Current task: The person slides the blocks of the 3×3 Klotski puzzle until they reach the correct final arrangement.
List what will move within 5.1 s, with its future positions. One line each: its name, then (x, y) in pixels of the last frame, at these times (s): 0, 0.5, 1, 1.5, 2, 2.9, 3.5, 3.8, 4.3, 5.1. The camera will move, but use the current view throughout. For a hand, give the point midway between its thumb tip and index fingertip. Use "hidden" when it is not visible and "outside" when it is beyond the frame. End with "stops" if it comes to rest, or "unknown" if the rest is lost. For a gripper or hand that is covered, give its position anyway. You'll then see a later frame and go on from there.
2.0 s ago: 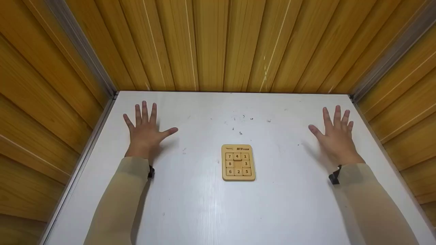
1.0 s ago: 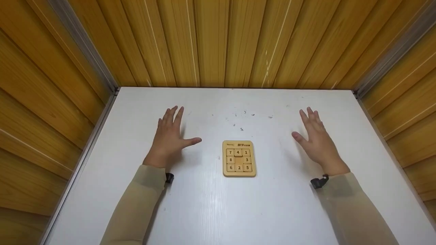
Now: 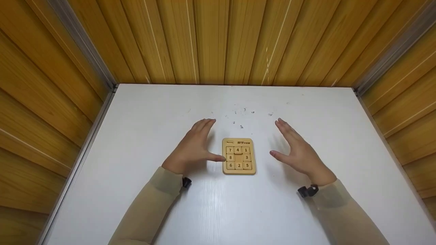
left hand: (224, 141) (230, 145) (231, 149) (232, 152) (232, 157) stops
right hand: (277, 138) (268, 147) (260, 155) (255, 162) (251, 170) (249, 179) (248, 179) (248, 178) (248, 174) (250, 172)

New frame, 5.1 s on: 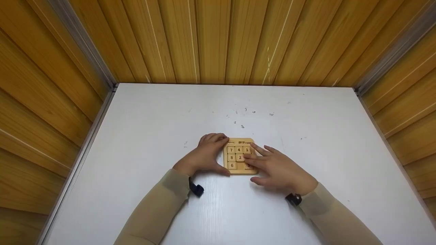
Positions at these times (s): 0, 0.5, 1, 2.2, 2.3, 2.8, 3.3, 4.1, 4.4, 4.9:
right hand: (251, 172) (258, 179) (256, 180) (250, 180) (250, 180) (256, 169) (255, 169) (256, 171) (256, 172) (257, 176)

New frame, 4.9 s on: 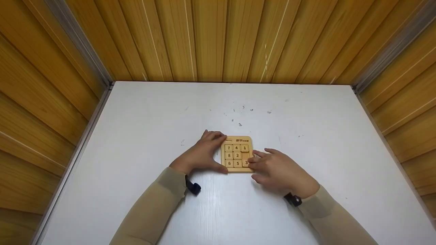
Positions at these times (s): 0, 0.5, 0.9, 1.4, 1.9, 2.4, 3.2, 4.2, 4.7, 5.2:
wooden number 2 tile: (237, 155) (237, 155) (237, 155) (237, 155) (237, 155) (238, 155) (244, 155) stops
right hand: (255, 174) (254, 174) (255, 168) (248, 164) (245, 164) (246, 163) (251, 163) (248, 168) (247, 172) (247, 173)

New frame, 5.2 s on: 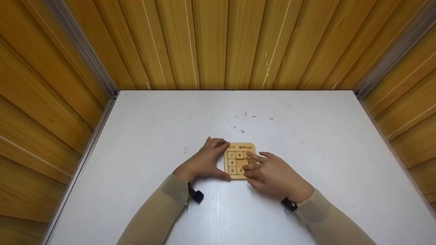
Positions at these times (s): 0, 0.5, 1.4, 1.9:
right hand: (250, 180) (250, 179) (248, 172) (248, 170)

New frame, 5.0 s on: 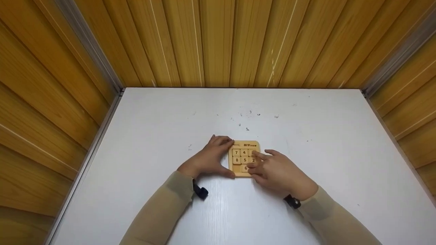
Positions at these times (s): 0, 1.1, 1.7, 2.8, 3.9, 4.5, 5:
right hand: (255, 177) (245, 167) (245, 169) (245, 174) (245, 177) (250, 166) (245, 159)

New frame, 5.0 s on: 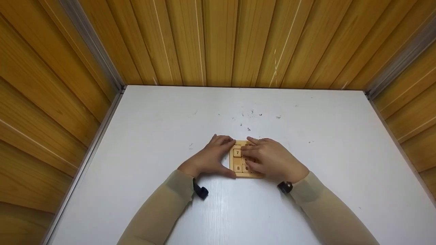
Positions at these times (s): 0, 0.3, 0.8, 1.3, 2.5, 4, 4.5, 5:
right hand: (246, 159) (246, 161) (246, 161) (246, 163) (247, 170) (254, 161) (253, 160) (250, 159)

